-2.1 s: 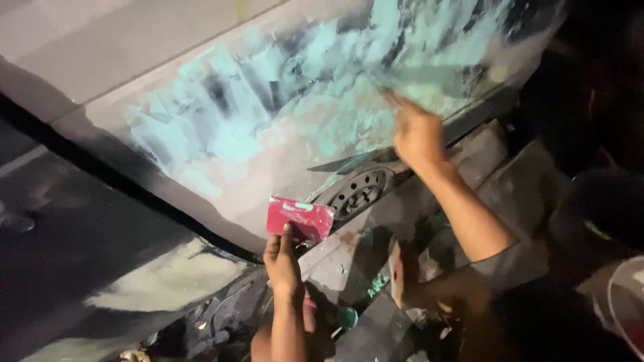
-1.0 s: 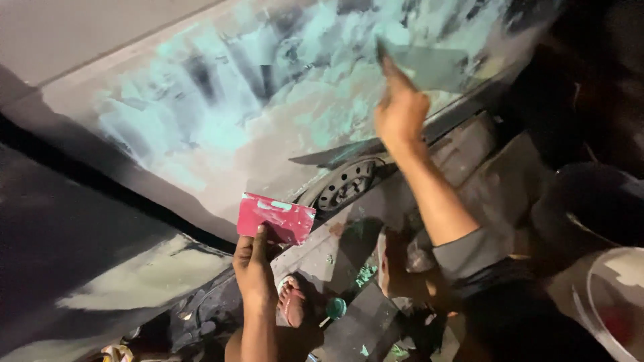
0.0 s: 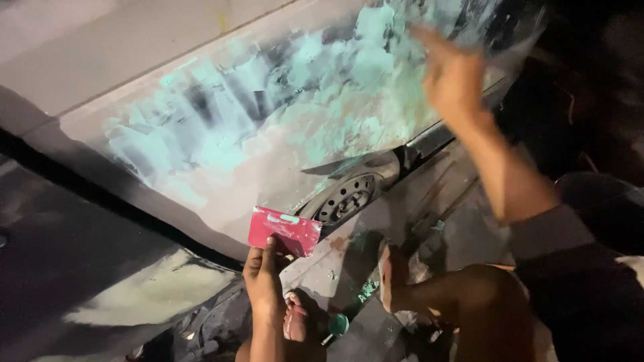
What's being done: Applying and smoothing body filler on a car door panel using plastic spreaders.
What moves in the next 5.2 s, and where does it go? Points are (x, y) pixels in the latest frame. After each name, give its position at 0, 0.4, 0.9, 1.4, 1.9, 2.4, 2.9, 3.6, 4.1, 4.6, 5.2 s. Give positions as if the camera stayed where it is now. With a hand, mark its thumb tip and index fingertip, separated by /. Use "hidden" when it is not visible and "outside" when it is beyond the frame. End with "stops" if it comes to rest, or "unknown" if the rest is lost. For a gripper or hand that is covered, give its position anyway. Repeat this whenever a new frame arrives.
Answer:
red plastic spreader: (285, 231) (269, 240) (285, 236) (293, 231) (270, 240) (286, 235) (286, 231) (283, 232) (271, 239) (252, 251) (262, 246)
metal putty scraper: (415, 30) (403, 27) (376, 98) (414, 19) (371, 85) (394, 86) (374, 83) (389, 50) (272, 117) (251, 141) (231, 96)
left hand: (269, 240)/(276, 247) (256, 248)/(265, 258) (270, 246)/(278, 246) (277, 240)/(285, 241) (257, 250)/(264, 256) (271, 243)/(278, 250) (275, 239)/(282, 246) (269, 241)/(278, 243) (259, 249)/(265, 258) (239, 259)/(247, 270) (249, 255)/(255, 266)
right hand: (427, 65)/(410, 31) (428, 56)/(405, 31) (394, 120)/(377, 93) (430, 62)/(405, 28) (394, 101)/(370, 79) (403, 124)/(384, 92) (397, 109)/(387, 76) (397, 73)/(391, 55) (300, 138)/(271, 118) (260, 164)/(245, 148) (244, 116)/(232, 88)

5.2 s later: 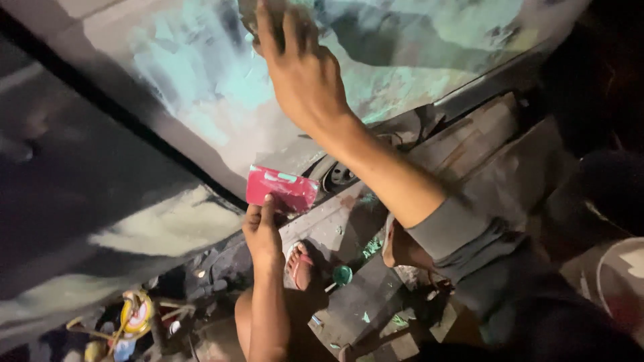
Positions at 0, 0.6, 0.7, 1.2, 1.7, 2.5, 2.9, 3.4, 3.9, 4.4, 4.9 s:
red plastic spreader: (282, 189) (278, 189) (276, 191) (264, 189) (263, 190) (275, 191) (268, 193) (277, 192) (271, 185) (264, 178) (286, 181)
metal putty scraper: (264, 16) (296, 120) (326, 66) (308, 19) (266, 111) (317, 150) (315, 157) (318, 185) (323, 202) (331, 159) (344, 155)
left hand: (268, 197)/(274, 208) (264, 197)/(268, 213) (262, 199)/(266, 211) (249, 200)/(256, 216) (249, 201)/(260, 208) (257, 202)/(264, 210) (254, 203)/(262, 216) (259, 202)/(268, 213) (254, 196)/(263, 204) (261, 194)/(266, 197) (280, 191)/(281, 191)
right hand: (275, 44)/(267, 5) (323, 136)/(292, 112) (336, 100)/(313, 81) (305, 65)/(303, 28) (286, 129)/(275, 116) (326, 165)/(330, 158) (324, 176)/(323, 164) (327, 197)/(322, 190) (333, 202)/(331, 202) (342, 174)/(336, 167) (358, 174)/(352, 170)

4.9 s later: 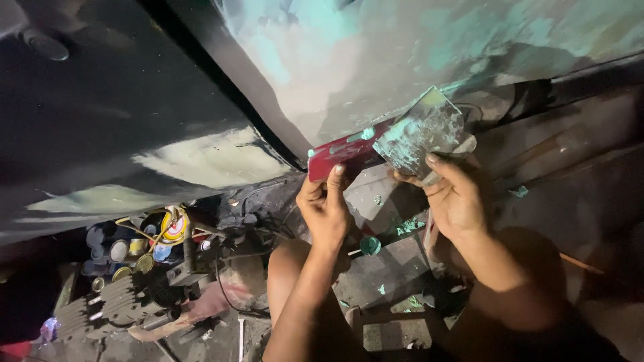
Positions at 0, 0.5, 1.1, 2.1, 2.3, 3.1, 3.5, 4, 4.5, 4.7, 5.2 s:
red plastic spreader: (348, 154) (366, 165) (373, 165) (341, 156) (295, 171) (370, 207) (375, 205) (362, 203) (358, 175) (346, 164) (368, 158)
metal putty scraper: (423, 135) (435, 137) (430, 144) (450, 130) (437, 138) (433, 151) (434, 162) (405, 174) (393, 184) (416, 172) (444, 136)
left hand: (338, 164)/(339, 165) (366, 167)/(366, 161) (364, 175)/(373, 161) (323, 161)/(329, 167) (302, 170)/(307, 168) (383, 192)/(382, 201) (389, 191)/(379, 201) (380, 179)/(376, 188) (355, 172)/(359, 183) (328, 163)/(337, 177) (338, 160)/(345, 168)
right hand: (433, 162)/(426, 155) (448, 163)/(455, 143) (434, 165)/(438, 145) (466, 153)/(456, 142) (455, 159)/(445, 140) (445, 152)/(456, 143) (441, 160)/(457, 153) (413, 171)/(427, 171) (399, 176)/(413, 177) (413, 167)/(431, 169) (461, 141)/(468, 141)

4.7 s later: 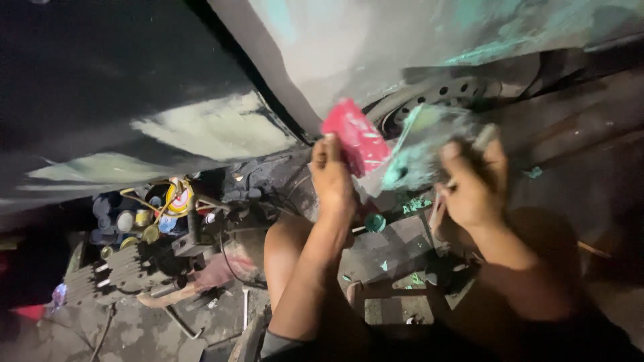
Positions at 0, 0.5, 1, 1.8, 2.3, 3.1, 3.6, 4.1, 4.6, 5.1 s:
red plastic spreader: (355, 138) (380, 132) (378, 134) (362, 133) (332, 125) (372, 127) (373, 129) (366, 133) stops
metal putty scraper: (433, 147) (466, 108) (452, 112) (419, 136) (450, 113) (460, 111) (456, 113) (438, 125) (438, 127) (428, 136)
left hand: (336, 137)/(345, 152) (347, 133)/(354, 142) (354, 136)/(353, 150) (334, 137)/(336, 157) (307, 131)/(319, 141) (348, 139)/(346, 143) (353, 137)/(346, 149) (347, 137)/(341, 154) stops
right hand: (429, 141)/(449, 144) (485, 114)/(492, 115) (474, 127)/(478, 121) (426, 150)/(428, 152) (471, 129)/(468, 121) (470, 135)/(481, 127) (457, 135)/(472, 130) (445, 144)/(455, 141) (431, 145)/(448, 143) (424, 152)/(431, 154)

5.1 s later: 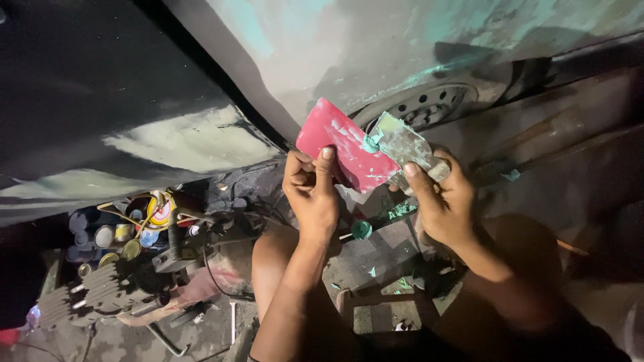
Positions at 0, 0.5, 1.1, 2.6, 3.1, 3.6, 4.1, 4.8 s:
red plastic spreader: (346, 146) (333, 144) (320, 136) (345, 141) (358, 144) (350, 147) (329, 144) (308, 141)
metal putty scraper: (404, 149) (390, 162) (413, 130) (461, 111) (438, 127) (403, 155) (389, 165) (414, 131)
left hand: (328, 149)/(322, 167) (316, 147)/(314, 165) (309, 149)/(303, 157) (337, 156)/(329, 159) (344, 155)/(341, 151) (336, 156)/(329, 160) (316, 154)/(313, 158) (289, 149)/(295, 152)
right hand: (401, 164)/(408, 166) (386, 176)/(388, 176) (429, 139)/(423, 126) (472, 136)/(471, 126) (444, 145)/(448, 141) (412, 164)/(414, 178) (406, 178)/(412, 182) (435, 148)/(417, 140)

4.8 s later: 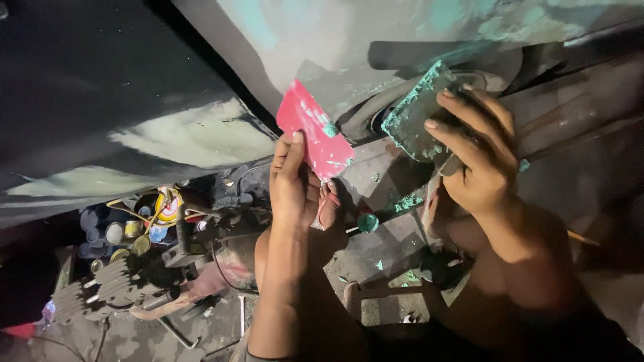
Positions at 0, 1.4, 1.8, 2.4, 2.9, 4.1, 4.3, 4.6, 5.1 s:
red plastic spreader: (315, 131) (436, 178) (430, 175) (420, 176) (413, 173) (411, 162) (427, 172) (418, 167) (421, 169)
metal putty scraper: (425, 115) (506, 138) (490, 149) (465, 164) (450, 165) (528, 130) (506, 132) (460, 145) (442, 153)
left hand: (296, 139)/(303, 142) (418, 168)/(412, 179) (415, 168)/(409, 178) (408, 167)/(401, 183) (401, 162)/(395, 181) (389, 162)/(386, 173) (404, 171)/(395, 177) (402, 166)/(392, 175) (407, 167)/(396, 176)
right hand: (448, 131)/(428, 124) (465, 156)/(445, 158) (463, 174)/(446, 177) (454, 136)/(437, 147) (458, 126)/(442, 140) (493, 108)/(491, 111) (470, 119)/(467, 123) (435, 136)/(431, 140) (426, 187)/(422, 189)

